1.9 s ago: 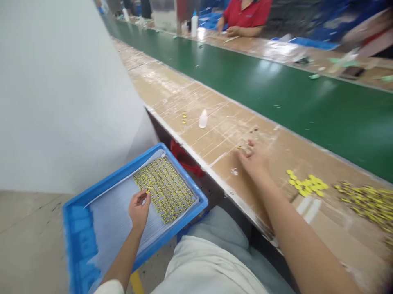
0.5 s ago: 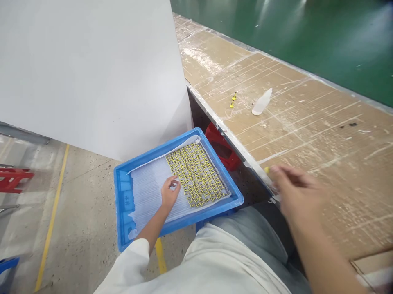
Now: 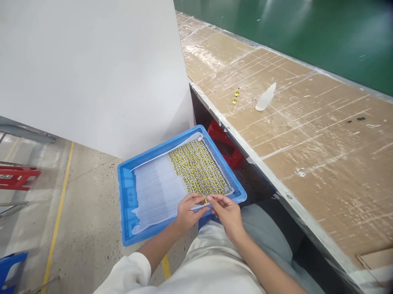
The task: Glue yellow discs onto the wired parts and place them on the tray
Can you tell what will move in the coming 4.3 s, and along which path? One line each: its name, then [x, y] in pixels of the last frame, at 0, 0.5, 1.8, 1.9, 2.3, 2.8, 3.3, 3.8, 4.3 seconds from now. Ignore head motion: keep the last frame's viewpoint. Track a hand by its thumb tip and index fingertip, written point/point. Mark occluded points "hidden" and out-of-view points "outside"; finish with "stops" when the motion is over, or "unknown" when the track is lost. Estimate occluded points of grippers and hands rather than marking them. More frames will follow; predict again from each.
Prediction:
yellow disc with wired part attached: [207, 199] [185, 187] hidden hidden hidden hidden hidden hidden hidden
left hand: [207, 209]/[206, 198] [187, 188]/[185, 186] [362, 253]/[338, 222] unknown
right hand: [208, 197]/[209, 197] [213, 200]/[213, 197] outside outside outside outside outside unknown

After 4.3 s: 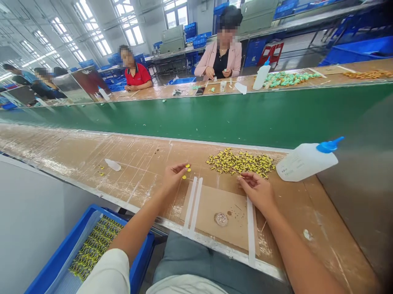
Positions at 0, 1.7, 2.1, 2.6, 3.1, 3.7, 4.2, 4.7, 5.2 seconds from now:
yellow disc: [187, 166] hidden [181, 222] [174, 213] [196, 207] [198, 201] stops
yellow and black wired part: [238, 175] hidden hidden [250, 216] [229, 212] [223, 214] [221, 214] [222, 212] [223, 212]

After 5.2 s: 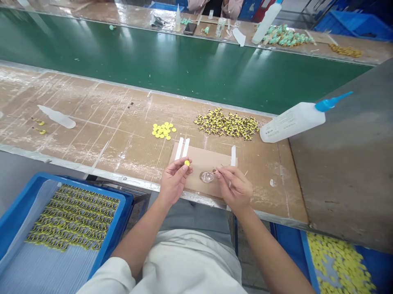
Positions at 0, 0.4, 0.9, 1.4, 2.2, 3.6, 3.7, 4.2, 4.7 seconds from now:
yellow disc: [187, 163] [196, 183] [203, 188] [203, 186] [203, 188] [201, 191] [199, 191] [189, 187] [183, 189]
yellow and black wired part: [214, 170] [220, 187] [211, 189] [210, 187] [209, 188] [204, 191] [202, 191] [191, 186] [185, 187]
left hand: [188, 166]/[187, 159] [194, 184]/[196, 175] [201, 189]/[205, 180] [201, 188]/[205, 180] [201, 190]/[205, 181] [202, 196]/[202, 185] [200, 197]/[199, 185] [190, 187]/[192, 180] [182, 189]/[185, 182]
right hand: [220, 176]/[218, 169] [227, 189]/[229, 183] [218, 191]/[219, 186] [215, 192]/[218, 185] [214, 193]/[216, 187] [211, 196]/[211, 195] [210, 196]/[209, 196] [197, 188]/[193, 184] [190, 185]/[188, 179]

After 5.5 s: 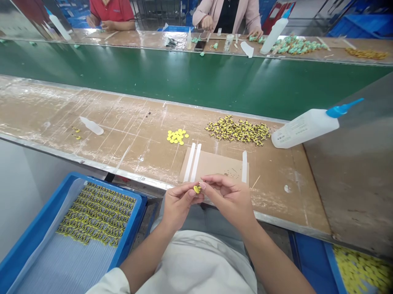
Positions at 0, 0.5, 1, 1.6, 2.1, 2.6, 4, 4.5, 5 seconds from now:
yellow disc: [196, 189] [198, 190] [196, 193] [197, 202] [194, 198] [182, 196] [151, 153] stops
yellow and black wired part: [198, 187] [200, 188] [198, 191] [199, 198] [195, 194] [184, 192] [150, 151] stops
yellow disc: hidden hidden hidden hidden hidden hidden [184, 136] [182, 139] [196, 179]
left hand: [195, 191]/[197, 184] [197, 191]/[199, 186] [197, 193]/[198, 189] [198, 201]/[194, 198] [194, 200]/[192, 192] [181, 197]/[180, 191] [66, 218]/[74, 207] [152, 179]/[153, 179] [191, 183]/[198, 175]
right hand: [202, 185]/[201, 180] [204, 186]/[202, 181] [202, 187]/[201, 184] [204, 197]/[201, 194] [198, 191]/[196, 186] [185, 189]/[184, 185] [184, 137]/[187, 136] [184, 140]/[185, 139] [204, 184]/[197, 186]

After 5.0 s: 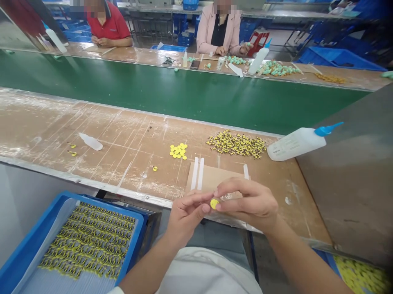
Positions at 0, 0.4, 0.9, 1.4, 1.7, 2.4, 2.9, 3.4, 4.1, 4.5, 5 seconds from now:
yellow disc: [214, 203] [220, 216] [222, 213] [195, 195] [192, 196] [198, 195] [201, 187] [207, 185] stops
yellow and black wired part: hidden hidden hidden hidden [230, 150] [233, 159] [239, 170] [233, 191] stops
left hand: [208, 207]/[213, 197] [218, 216]/[224, 211] [220, 216]/[220, 207] [197, 197]/[192, 189] [195, 198]/[189, 192] [199, 198]/[195, 190] [203, 190]/[199, 183] [209, 189]/[205, 181] stops
right hand: [222, 208]/[216, 212] [229, 220]/[225, 222] [236, 218]/[228, 217] [239, 155]/[238, 157] [230, 153]/[231, 153] [232, 161]/[232, 158] [240, 173]/[239, 169] [237, 193]/[237, 190] [234, 196]/[233, 192] [238, 195]/[237, 190] [237, 194]/[237, 191]

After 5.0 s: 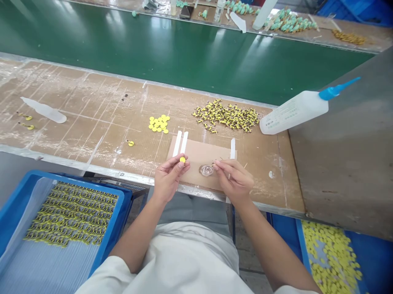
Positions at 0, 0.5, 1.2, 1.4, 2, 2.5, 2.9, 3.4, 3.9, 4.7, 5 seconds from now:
yellow disc: [182, 160] [200, 182] [204, 185] [204, 186] [203, 186] [203, 187] [203, 185] [192, 182] [185, 178] [175, 177] [167, 185]
yellow and black wired part: [212, 164] [216, 179] [211, 185] [211, 186] [208, 186] [206, 186] [206, 185] [194, 181] [186, 175] [177, 176] [169, 182]
left hand: [183, 164]/[182, 156] [197, 182]/[201, 175] [201, 185]/[207, 177] [201, 184]/[208, 177] [201, 186]/[205, 178] [200, 186]/[205, 179] [201, 187]/[203, 179] [193, 182]/[194, 175] [182, 176]/[190, 175] [171, 177]/[180, 173] [167, 190]/[169, 176]
right hand: [217, 168]/[217, 164] [223, 182]/[227, 178] [216, 185]/[222, 182] [216, 186]/[222, 181] [214, 187]/[219, 183] [214, 188]/[217, 187] [212, 188]/[214, 187] [200, 181]/[199, 180] [189, 175]/[190, 170] [179, 173]/[180, 168] [174, 182]/[171, 178]

